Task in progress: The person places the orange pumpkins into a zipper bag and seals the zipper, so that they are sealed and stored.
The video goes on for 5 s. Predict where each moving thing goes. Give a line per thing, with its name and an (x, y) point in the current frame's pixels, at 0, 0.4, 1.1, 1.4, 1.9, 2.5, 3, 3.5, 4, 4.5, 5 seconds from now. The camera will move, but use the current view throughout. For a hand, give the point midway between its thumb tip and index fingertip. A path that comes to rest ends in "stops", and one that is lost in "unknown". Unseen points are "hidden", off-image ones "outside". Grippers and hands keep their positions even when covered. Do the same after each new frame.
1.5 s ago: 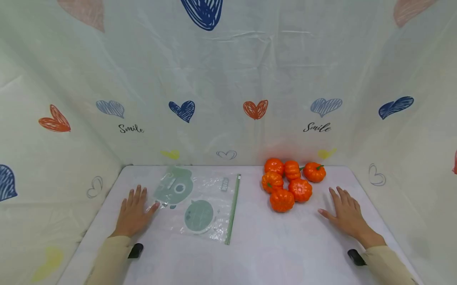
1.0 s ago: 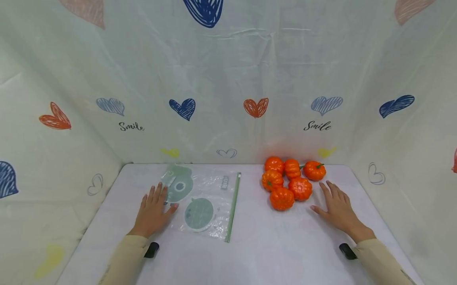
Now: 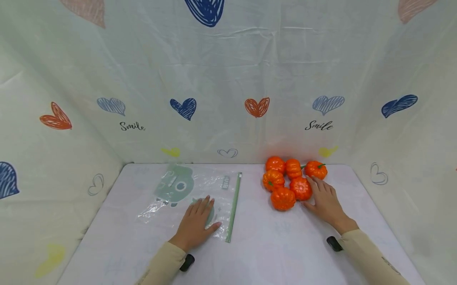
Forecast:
small orange pumpkin: (301, 188) (301, 188) (301, 188) (301, 189) (302, 189) (304, 189) (307, 189) (310, 187) (302, 186) (282, 192) (260, 198)
left hand: (214, 214) (228, 224) (234, 230) (228, 224) (225, 227) (220, 218) (211, 226) (211, 216) (209, 212) (210, 209) (212, 206)
right hand: (305, 192) (303, 192) (303, 192) (303, 192) (304, 192) (307, 193) (311, 193) (314, 192) (305, 190) (284, 196) (262, 202)

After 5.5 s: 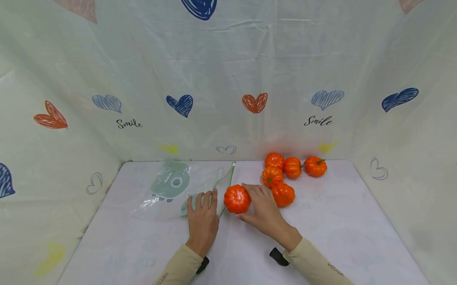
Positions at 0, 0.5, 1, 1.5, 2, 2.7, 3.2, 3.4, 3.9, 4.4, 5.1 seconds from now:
small orange pumpkin: (237, 199) (228, 199) (225, 197) (221, 197) (218, 197) (215, 194) stops
right hand: (238, 203) (227, 203) (223, 201) (220, 200) (218, 201) (230, 203) (263, 198) (275, 197) (282, 200) stops

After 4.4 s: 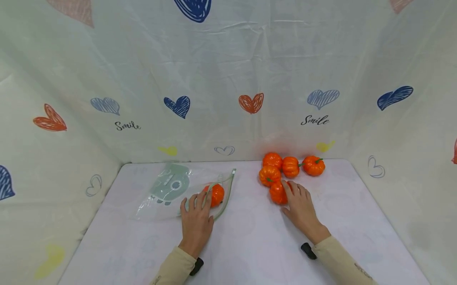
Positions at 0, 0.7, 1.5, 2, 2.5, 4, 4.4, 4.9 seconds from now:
small orange pumpkin: (280, 192) (281, 197) (263, 201) (247, 199) (232, 198) (219, 200) (218, 199) (211, 196)
right hand: (281, 197) (282, 200) (262, 204) (246, 202) (230, 201) (217, 202) (219, 203) (214, 200)

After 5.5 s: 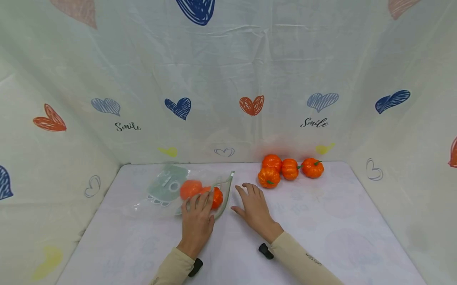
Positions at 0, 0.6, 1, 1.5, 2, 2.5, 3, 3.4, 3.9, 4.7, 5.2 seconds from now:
small orange pumpkin: (268, 177) (268, 177) (268, 177) (267, 178) (267, 178) (267, 177) (256, 188) (240, 199) (229, 201) (217, 201) (214, 200)
right hand: (232, 199) (265, 186) (271, 181) (269, 181) (269, 180) (269, 181) (257, 191) (241, 202) (229, 205) (213, 205) (214, 205)

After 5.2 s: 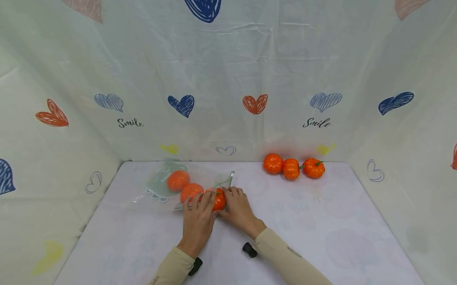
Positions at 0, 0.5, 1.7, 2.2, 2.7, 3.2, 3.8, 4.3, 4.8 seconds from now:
right hand: (215, 203) (214, 203) (278, 184) (308, 180) (318, 175) (317, 173) (316, 172) (318, 172) (321, 177)

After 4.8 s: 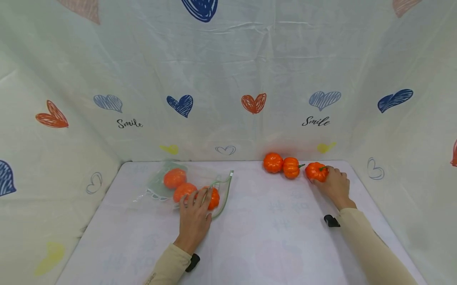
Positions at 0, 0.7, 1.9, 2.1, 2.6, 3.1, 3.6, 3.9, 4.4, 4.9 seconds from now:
small orange pumpkin: (316, 172) (306, 183) (245, 197) (236, 200) (229, 202) (226, 197) (224, 198) (221, 197) (217, 197) (213, 196)
right hand: (321, 176) (309, 187) (246, 202) (238, 204) (229, 205) (226, 201) (224, 202) (218, 200) (214, 201) (212, 199)

